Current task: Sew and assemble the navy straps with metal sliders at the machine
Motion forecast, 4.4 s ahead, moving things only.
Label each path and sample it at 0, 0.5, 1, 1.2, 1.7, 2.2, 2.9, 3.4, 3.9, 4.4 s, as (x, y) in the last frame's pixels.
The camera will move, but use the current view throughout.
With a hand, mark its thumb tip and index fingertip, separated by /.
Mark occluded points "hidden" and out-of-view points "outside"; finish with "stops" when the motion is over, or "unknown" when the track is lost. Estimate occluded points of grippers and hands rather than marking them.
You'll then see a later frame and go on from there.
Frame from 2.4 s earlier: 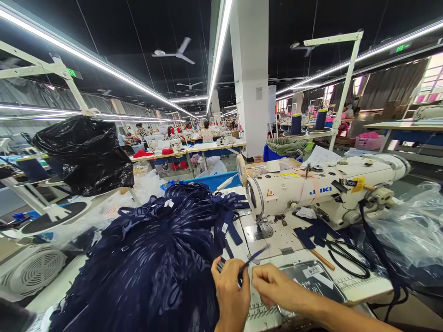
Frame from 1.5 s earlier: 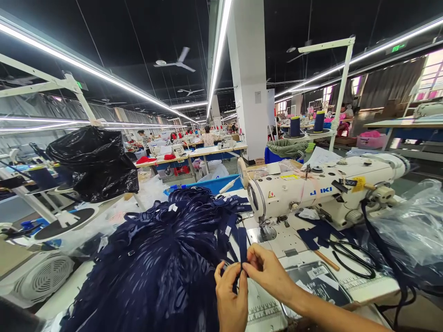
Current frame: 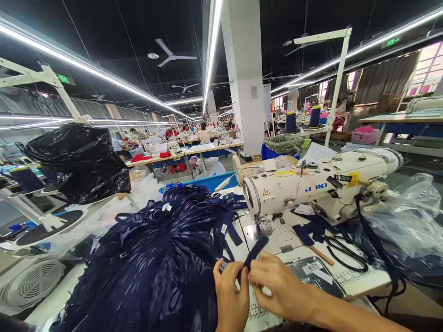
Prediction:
navy strap with white label: (249, 259) (242, 257) (247, 258) (243, 260) (244, 257) (242, 260) (239, 259) (240, 259) (238, 259) (234, 256)
left hand: (244, 270)/(250, 276) (241, 265)/(244, 274) (243, 272)/(247, 274) (239, 267)/(244, 279) (242, 272)/(245, 278) (241, 267)/(244, 277) (240, 267)/(241, 274) (244, 268)/(243, 277) (239, 266)/(241, 274) (236, 265)/(236, 268)
right hand: (258, 282)/(260, 298) (252, 261)/(249, 268) (254, 261)/(253, 274) (258, 257)/(258, 266) (249, 264)/(248, 276) (256, 275)/(257, 285) (252, 287)/(252, 299) (252, 263)/(251, 277) (252, 259)/(249, 270) (250, 282)/(254, 297)

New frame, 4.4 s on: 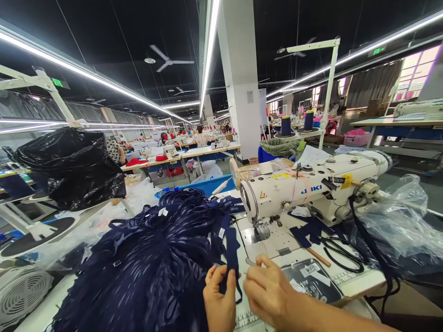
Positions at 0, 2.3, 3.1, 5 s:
navy strap with white label: (233, 261) hidden (267, 262) (275, 239)
right hand: (249, 288)/(253, 303) (262, 263)/(261, 248) (283, 264)/(284, 264) unknown

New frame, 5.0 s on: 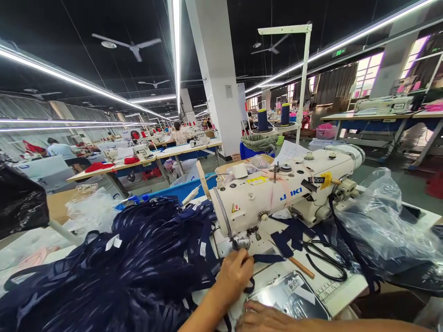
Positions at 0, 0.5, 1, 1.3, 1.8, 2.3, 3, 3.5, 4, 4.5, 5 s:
navy strap with white label: (255, 259) (246, 260) (244, 260) (245, 260) (237, 254) (237, 252) (236, 251) (235, 250) (235, 251) (235, 249) (232, 251)
left hand: (247, 262)/(251, 263) (239, 264)/(240, 268) (239, 267)/(241, 271) (240, 266)/(241, 272) (230, 264)/(237, 258) (229, 262)/(237, 256) (226, 260)/(235, 251) (226, 260)/(234, 251) (225, 259)/(235, 251) (224, 254)/(233, 248) (224, 250)/(231, 247)

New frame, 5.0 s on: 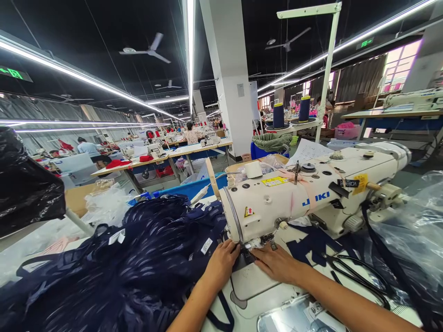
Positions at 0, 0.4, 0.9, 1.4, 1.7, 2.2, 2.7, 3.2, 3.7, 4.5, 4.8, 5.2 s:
navy strap with white label: (242, 257) (228, 243) (218, 244) (225, 271) (223, 276) (223, 312) outside outside outside outside outside outside
left hand: (233, 255)/(242, 252) (228, 253)/(234, 247) (211, 253)/(219, 247) (212, 285)/(223, 278) (220, 291)/(225, 291) (205, 322)/(218, 322) outside outside outside outside outside outside
right hand: (258, 261)/(250, 252) (275, 245)/(274, 250) (278, 258)/(278, 252) (271, 264)/(265, 270) (237, 262)/(235, 269) (262, 293)/(260, 281) outside outside outside outside outside outside

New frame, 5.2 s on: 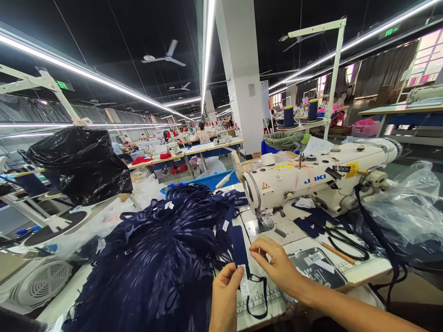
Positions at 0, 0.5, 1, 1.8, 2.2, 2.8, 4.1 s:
navy strap with white label: (242, 265) (243, 264) (240, 261) (241, 264) (235, 261) (234, 259) (236, 256)
left hand: (244, 267)/(243, 270) (249, 270)/(247, 276) (241, 267)/(242, 271) (242, 269)/(243, 279) (235, 266)/(236, 267) (236, 265)/(237, 268) (240, 260)/(239, 263)
right hand: (252, 253)/(251, 258) (255, 262)/(253, 271) (260, 245)/(253, 249) (254, 251)/(253, 263) (254, 251)/(255, 262) (238, 256)/(243, 262) (252, 248)/(252, 255)

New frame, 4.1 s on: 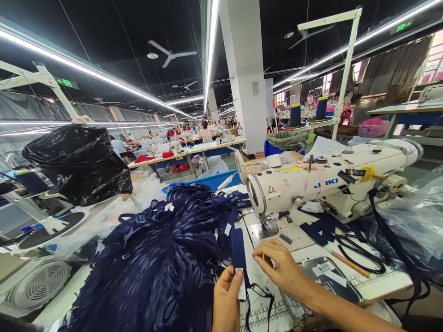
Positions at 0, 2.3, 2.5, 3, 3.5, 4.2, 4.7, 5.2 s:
navy strap with white label: (239, 266) (243, 265) (243, 266) (255, 268) (250, 259) (247, 258) stops
black-handled scissors: (345, 245) (345, 245) (345, 245) (345, 245) (345, 245) (342, 238) (346, 240) (287, 258)
right hand: (257, 257)/(256, 265) (268, 263)/(262, 267) (258, 272)/(256, 276) (265, 277)/(268, 277) (329, 245)/(325, 247) (353, 241)/(351, 242) (355, 244)/(350, 245) (294, 266)/(295, 259)

